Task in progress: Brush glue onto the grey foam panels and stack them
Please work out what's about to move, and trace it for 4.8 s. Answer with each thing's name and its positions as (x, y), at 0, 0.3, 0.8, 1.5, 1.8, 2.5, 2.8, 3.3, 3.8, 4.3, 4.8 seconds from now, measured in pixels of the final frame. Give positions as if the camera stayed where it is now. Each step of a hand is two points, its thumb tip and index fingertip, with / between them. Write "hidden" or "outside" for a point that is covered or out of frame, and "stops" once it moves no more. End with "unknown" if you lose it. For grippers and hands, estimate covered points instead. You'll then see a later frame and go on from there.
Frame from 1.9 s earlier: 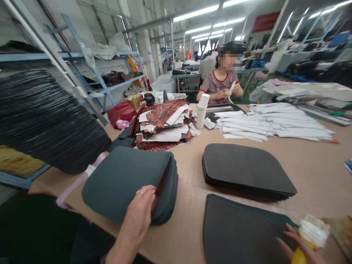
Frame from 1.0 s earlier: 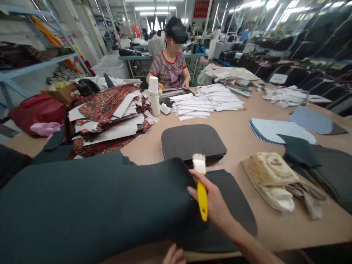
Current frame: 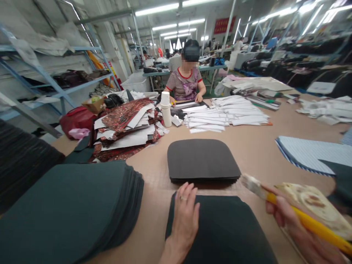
yellow-handled glue brush: (222, 189) (198, 156) (171, 146) (181, 131) (204, 129) (242, 146) (271, 189) (186, 176) (252, 155) (187, 132) (212, 128)
left hand: (191, 205)/(195, 191) (201, 179)/(201, 169) (200, 180)/(201, 169) (201, 181)/(201, 168) (198, 180)/(200, 168) (190, 174)/(200, 166) (193, 172)/(198, 164) (167, 164)/(173, 156) (191, 178)/(195, 166) (190, 179)/(196, 171) (190, 178)/(196, 173)

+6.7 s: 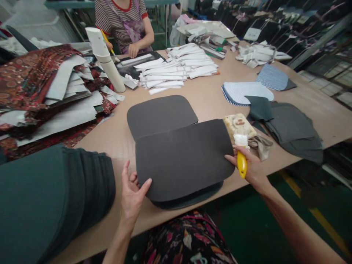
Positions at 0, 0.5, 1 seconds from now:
yellow-handled glue brush: (241, 155) (232, 169) (227, 170)
grey foam panel: (184, 161) (185, 172) (184, 174)
left hand: (150, 177)/(127, 161) (158, 183)/(141, 169) (155, 183)/(138, 170)
right hand: (227, 155)/(228, 146) (222, 170)/(223, 158) (218, 172)/(218, 160)

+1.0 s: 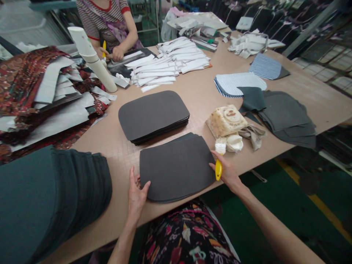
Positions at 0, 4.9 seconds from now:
left hand: (149, 179)/(132, 167) (148, 171)/(150, 158)

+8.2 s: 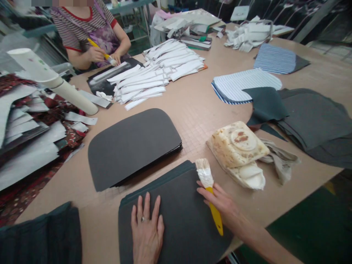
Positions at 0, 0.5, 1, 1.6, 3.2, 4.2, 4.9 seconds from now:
yellow-handled glue brush: (211, 197) (206, 197) (207, 196) (203, 196) hidden (182, 242) hidden
dark green fabric panel: outside outside outside outside hidden (157, 232) (190, 211)
left hand: (156, 215)/(159, 197) (155, 216)/(157, 201) (189, 208)/(179, 186) (169, 215)/(163, 197) unknown
right hand: (211, 198)/(196, 190) (203, 207)/(193, 193) (202, 205)/(194, 192) (192, 200)/(191, 198) unknown

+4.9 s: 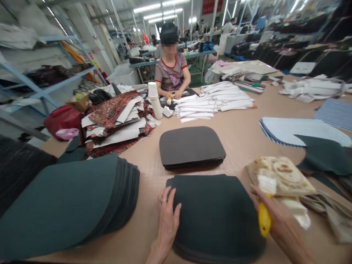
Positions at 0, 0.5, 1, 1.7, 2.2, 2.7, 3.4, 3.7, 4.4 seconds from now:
yellow-handled glue brush: hidden hidden (159, 139) (172, 119) (191, 116) (222, 117) (224, 156) (175, 160) (189, 123)
dark green fabric panel: (216, 215) (207, 189) stops
left hand: (175, 200)/(175, 188) (194, 165)/(191, 154) (191, 163)/(192, 154) (187, 161)/(189, 153) (190, 162)/(192, 153) (184, 161)/(191, 152) (167, 145)/(170, 141) (164, 147)/(168, 143) (184, 163)/(186, 154)

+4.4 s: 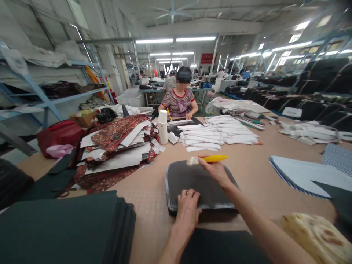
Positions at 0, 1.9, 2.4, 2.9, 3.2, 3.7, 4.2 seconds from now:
yellow-handled glue brush: (207, 160) hidden outside outside outside outside outside
grey foam panel: (201, 185) (275, 253) outside outside outside outside outside
left hand: (200, 211)/(202, 198) (162, 237)/(165, 207) outside/(180, 252) outside outside outside outside

